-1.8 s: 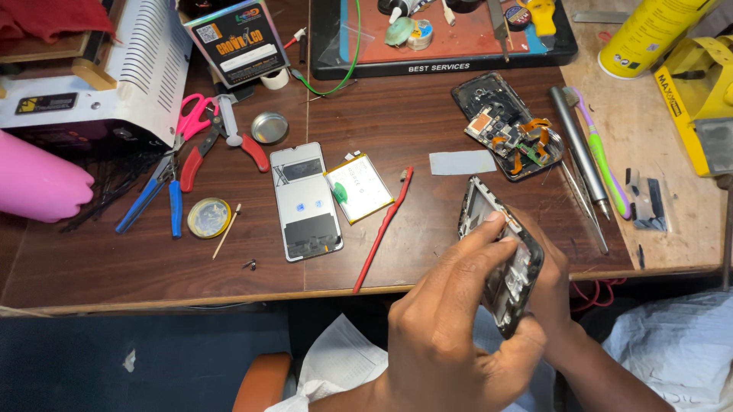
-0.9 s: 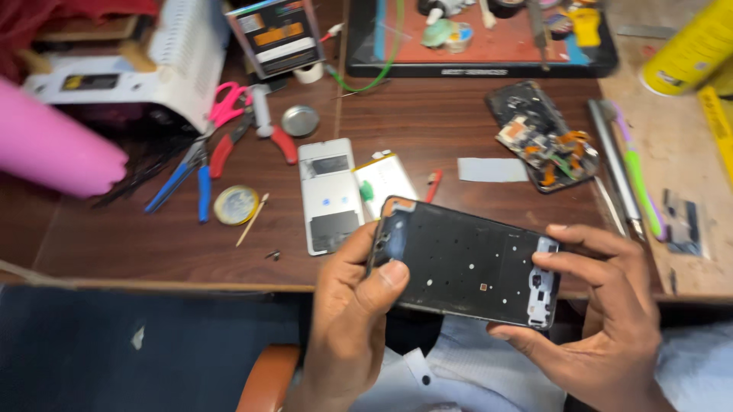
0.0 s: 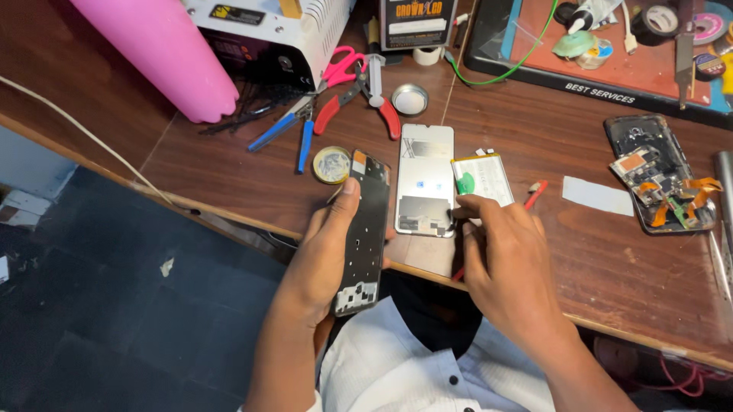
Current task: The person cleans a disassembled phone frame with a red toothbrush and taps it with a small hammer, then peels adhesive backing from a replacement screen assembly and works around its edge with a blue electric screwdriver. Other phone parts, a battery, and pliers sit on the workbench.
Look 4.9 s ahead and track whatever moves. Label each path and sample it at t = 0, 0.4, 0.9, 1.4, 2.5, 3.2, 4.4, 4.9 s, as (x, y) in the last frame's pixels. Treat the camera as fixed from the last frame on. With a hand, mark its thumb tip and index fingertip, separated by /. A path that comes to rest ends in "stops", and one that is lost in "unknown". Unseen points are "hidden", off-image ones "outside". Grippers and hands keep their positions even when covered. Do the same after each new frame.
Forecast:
black phone mid-frame: (364, 235) (366, 278) (328, 270) (384, 269) (488, 254) (539, 242) (591, 245) (581, 254)
silver-backed replacement phone screen: (425, 181) (428, 208) (430, 225) (469, 245) (631, 235) (636, 258) (573, 255) (566, 257)
left hand: (348, 184)/(388, 212) (342, 225)/(388, 244) (277, 227)/(348, 212) (342, 213)/(413, 226) (440, 185)/(529, 200) (526, 210)/(554, 201) (626, 276)/(597, 217) (629, 283)/(606, 216)
right hand: (470, 233)/(464, 202) (459, 278)/(465, 243) (431, 282)/(426, 264) (479, 309)/(497, 304) (718, 252)/(615, 227) (633, 333)/(637, 243) (576, 316)/(618, 228) (565, 324)/(604, 239)

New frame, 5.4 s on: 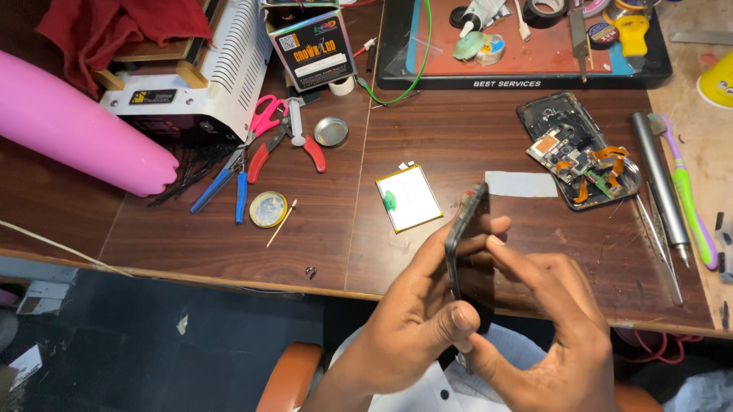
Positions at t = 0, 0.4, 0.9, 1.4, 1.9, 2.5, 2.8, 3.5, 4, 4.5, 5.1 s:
black phone mid-frame: (460, 263) (488, 257) (537, 323) (543, 332) (535, 320) (549, 322) (556, 341) (546, 333) (550, 318) (544, 317) (545, 294)
silver-backed replacement phone screen: (475, 265) (504, 277) (539, 345) (543, 343) (532, 357) (555, 341) (556, 349) (543, 374) (554, 361) (548, 324) (546, 307)
left hand: (468, 309)/(483, 206) (485, 278)/(474, 228) (521, 341)/(530, 309) (519, 343)/(530, 311) (517, 338)/(527, 309) (523, 341)/(535, 309) (532, 350)/(540, 322) (512, 349)/(528, 325) (528, 358)/(533, 306) (533, 336)/(530, 298) (464, 337)/(426, 280)
right hand: (459, 334)/(497, 244) (455, 319)/(548, 259) (571, 338)/(566, 298) (573, 336)/(567, 308) (584, 331)/(573, 302) (606, 323)/(585, 303) (608, 342)/(591, 315) (603, 343)/(585, 321) (610, 325)/(588, 305) (568, 322)/(560, 290) (680, 280)/(663, 273)

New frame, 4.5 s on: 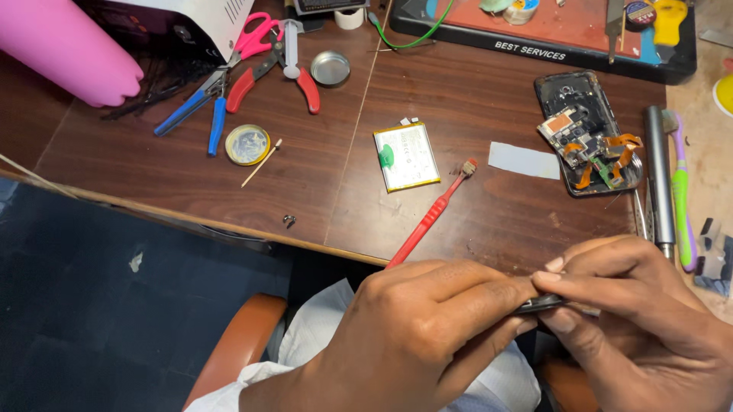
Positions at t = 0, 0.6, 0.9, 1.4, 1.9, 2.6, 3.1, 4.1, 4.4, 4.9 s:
black phone mid-frame: (538, 303) (546, 280) (532, 254) (494, 246) (483, 251) (527, 306) (437, 233) (433, 261) (435, 258) (457, 308)
silver-backed replacement phone screen: (541, 310) (546, 293) (533, 262) (495, 255) (477, 277) (527, 314) (476, 259) (445, 272) (445, 268) (475, 305)
left hand: (532, 322)/(537, 281) (456, 314)/(425, 247) (437, 293)/(419, 259) (447, 295)/(418, 267) (485, 290)/(451, 256) (530, 330)/(519, 295) (479, 230)/(464, 218) (443, 334)/(449, 190) (451, 329)/(452, 186) (485, 360)/(488, 223)
right hand: (554, 310)/(553, 277) (683, 283)/(665, 273) (638, 239)/(622, 237) (575, 221)/(569, 208) (521, 224)/(504, 205) (539, 306)/(538, 280) (453, 305)/(518, 215) (443, 361)/(455, 242) (442, 356)/(451, 239) (454, 360)/(488, 299)

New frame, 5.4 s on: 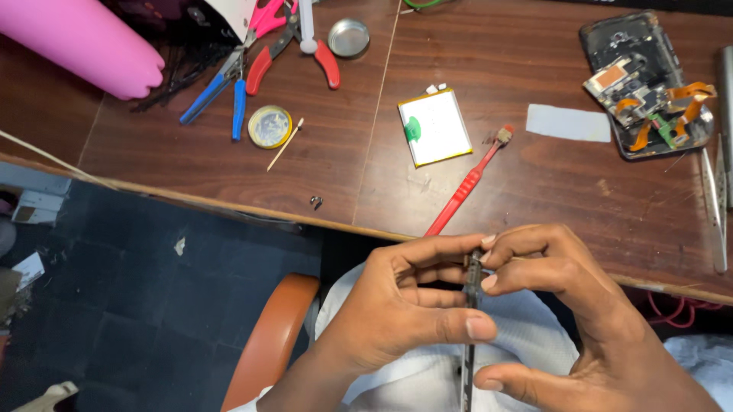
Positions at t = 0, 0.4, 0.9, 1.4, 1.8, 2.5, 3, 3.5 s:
black phone mid-frame: (471, 338) (481, 361) (478, 362) (461, 322) (466, 317) (338, 124) (375, 124) (360, 124)
silver-backed replacement phone screen: (476, 338) (487, 365) (492, 366) (478, 325) (499, 312) (611, 288) (583, 297) (488, 246)
left hand: (484, 330)/(486, 243) (502, 353)/(502, 273) (498, 349)/(497, 274) (478, 310)/(468, 225) (478, 305)/(479, 201) (327, 168)/(257, 102) (380, 176)/(337, 128) (480, 258)/(471, 216)
right hand: (486, 378)/(491, 296) (491, 395)/(495, 320) (490, 397)/(506, 321) (475, 356)/(489, 256) (496, 360)/(509, 258) (717, 263)/(575, 226) (679, 293)/(637, 284) (571, 253)/(529, 226)

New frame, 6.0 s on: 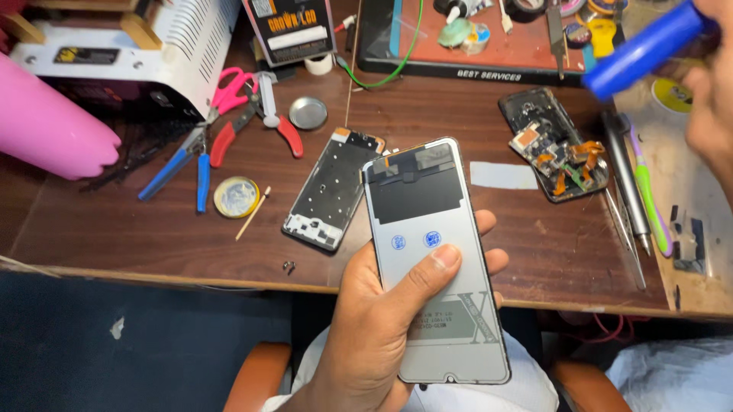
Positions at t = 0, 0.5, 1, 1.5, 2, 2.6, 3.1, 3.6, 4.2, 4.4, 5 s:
silver-backed replacement phone screen: (435, 261) (441, 289) (439, 293) (441, 297) (437, 293) (428, 284) (422, 276) (415, 267) (407, 258) stops
blue electric screwdriver: hidden (654, 347) (657, 350) (643, 340) (636, 347) (622, 361) (616, 377) (624, 399) (630, 395) (623, 388) (624, 391)
left hand: (450, 248)/(466, 213) (458, 276)/(486, 259) (457, 289)/(476, 262) (460, 295)/(477, 265) (459, 290)/(477, 264) (448, 277)/(471, 262) (438, 270)/(463, 254) (430, 261)/(451, 241) (428, 263)/(440, 233) stops

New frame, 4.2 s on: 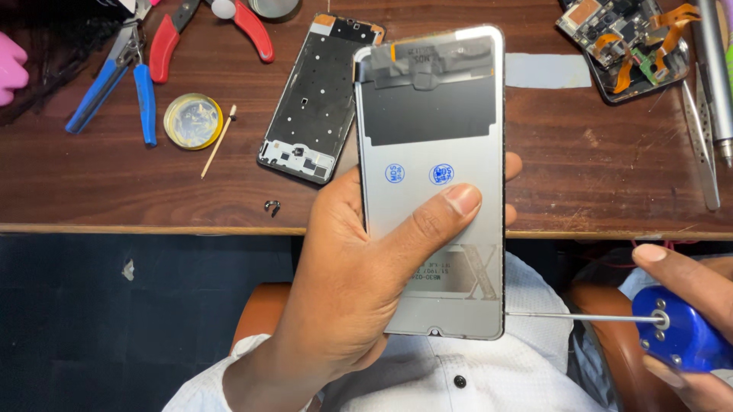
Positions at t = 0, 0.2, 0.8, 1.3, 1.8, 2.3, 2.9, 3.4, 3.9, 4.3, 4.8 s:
silver-backed replacement phone screen: (432, 189) (430, 186) (431, 188) (429, 186) (426, 181) (427, 158) (427, 159) (427, 156) (430, 155) (432, 158) (437, 155)
blue electric screwdriver: (681, 328) (680, 324) (677, 325) (672, 328) (668, 330) (663, 312) (651, 303) (647, 301) (641, 302) (642, 303) (633, 306)
left hand: (466, 195)/(477, 150) (464, 192)/(476, 149) (463, 191)/(480, 153) (463, 187)/(475, 146) (460, 182)/(469, 138) (452, 158)/(477, 115) (421, 131)/(470, 84) (425, 133)/(465, 85) (428, 130)/(459, 80) (428, 131)/(461, 82) (435, 132)/(459, 78)
right hand: (637, 340)/(651, 264) (630, 332)/(650, 254) (637, 342)/(641, 258) (639, 338)/(632, 268) (648, 337)/(640, 268) (627, 332)/(639, 251) (608, 324)/(639, 245) (595, 322)/(631, 243) (589, 323)/(621, 244) (588, 325)/(620, 244) (587, 329)/(616, 246)

